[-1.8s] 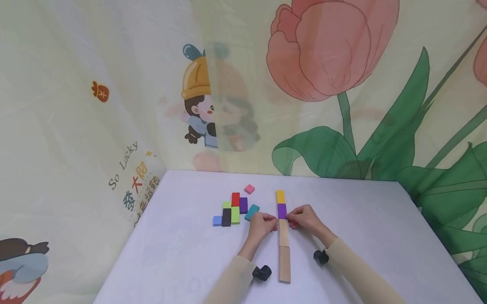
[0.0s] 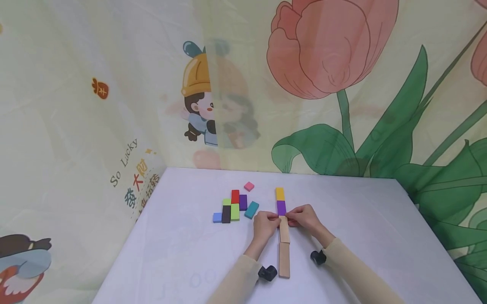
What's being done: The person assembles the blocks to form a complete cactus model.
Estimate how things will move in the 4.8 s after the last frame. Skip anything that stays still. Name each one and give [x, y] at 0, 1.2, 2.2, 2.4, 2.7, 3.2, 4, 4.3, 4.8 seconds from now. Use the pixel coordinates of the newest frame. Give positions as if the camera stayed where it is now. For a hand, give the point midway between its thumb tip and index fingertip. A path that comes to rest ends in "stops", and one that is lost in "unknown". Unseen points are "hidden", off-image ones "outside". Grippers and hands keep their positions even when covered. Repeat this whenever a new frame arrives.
left hand: [279, 217] [276, 200] [280, 253] [281, 253] [282, 253] [282, 249] [282, 245] [281, 245] [276, 223]
right hand: [286, 216] [284, 200] [289, 244] [288, 245] [289, 246] [288, 245] [289, 244] [289, 245] [290, 226]

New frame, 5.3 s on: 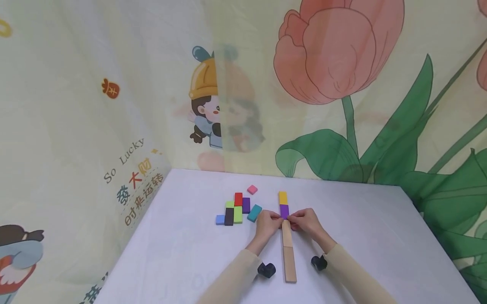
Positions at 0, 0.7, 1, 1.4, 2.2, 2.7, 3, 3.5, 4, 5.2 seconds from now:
small pink square block: [252, 189] [252, 189] [252, 189] [252, 189] [252, 189] [252, 189] [251, 189] [248, 188] [248, 186] [282, 184]
left hand: [281, 218] [278, 204] [279, 204] [279, 203] [271, 214] [271, 218] stops
right hand: [288, 219] [290, 206] [288, 205] [288, 205] [272, 189] [255, 187] [252, 192] [245, 189] [245, 191] [279, 182]

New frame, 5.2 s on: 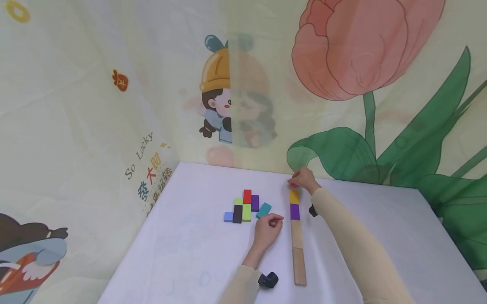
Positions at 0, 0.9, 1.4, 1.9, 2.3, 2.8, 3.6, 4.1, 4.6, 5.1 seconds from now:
teal rectangular block: [264, 210] [264, 210] [264, 210] [264, 210] [264, 211] [263, 213] [267, 210] [275, 209] [278, 217] [280, 218]
left hand: [282, 221] [282, 221] [282, 220] [282, 221] [272, 214] [215, 201] stops
right hand: [290, 180] [289, 186] [290, 186] [284, 179] [260, 202] [259, 215] [264, 211] [273, 211] [275, 218] [278, 219]

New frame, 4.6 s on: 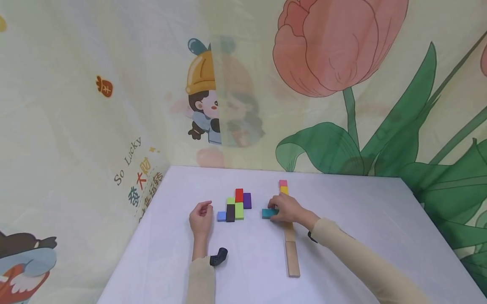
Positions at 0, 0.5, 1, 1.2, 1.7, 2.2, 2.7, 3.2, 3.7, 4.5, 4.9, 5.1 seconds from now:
dark purple rectangular block: [247, 200] [247, 200] [247, 200] [247, 200] [247, 200] [247, 200] [247, 200] [250, 199] [257, 199] [264, 201] stops
right hand: [267, 215] [270, 216] [272, 215] [273, 215] [274, 215] [259, 205] [243, 200] [247, 200] [254, 198] [264, 199] stops

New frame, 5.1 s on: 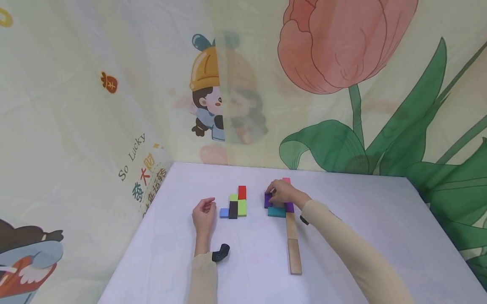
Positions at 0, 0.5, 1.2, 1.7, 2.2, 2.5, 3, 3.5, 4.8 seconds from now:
small lime green square block: [234, 198] [234, 198] [234, 198] [233, 197] [232, 196] [234, 191] [260, 180] [269, 185] [268, 188]
right hand: [266, 198] [262, 191] [232, 199] [230, 198] [230, 197] [232, 192] [258, 181] [267, 186] [268, 187]

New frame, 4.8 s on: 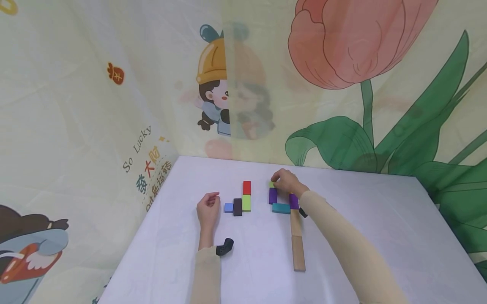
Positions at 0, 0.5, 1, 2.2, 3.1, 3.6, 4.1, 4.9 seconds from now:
small blue square block: [229, 207] [229, 207] [229, 207] [226, 211] [241, 176] [290, 161] [291, 167] [290, 171]
right hand: [273, 183] [273, 180] [249, 198] [222, 213] [239, 178] [287, 162] [289, 168] [289, 171]

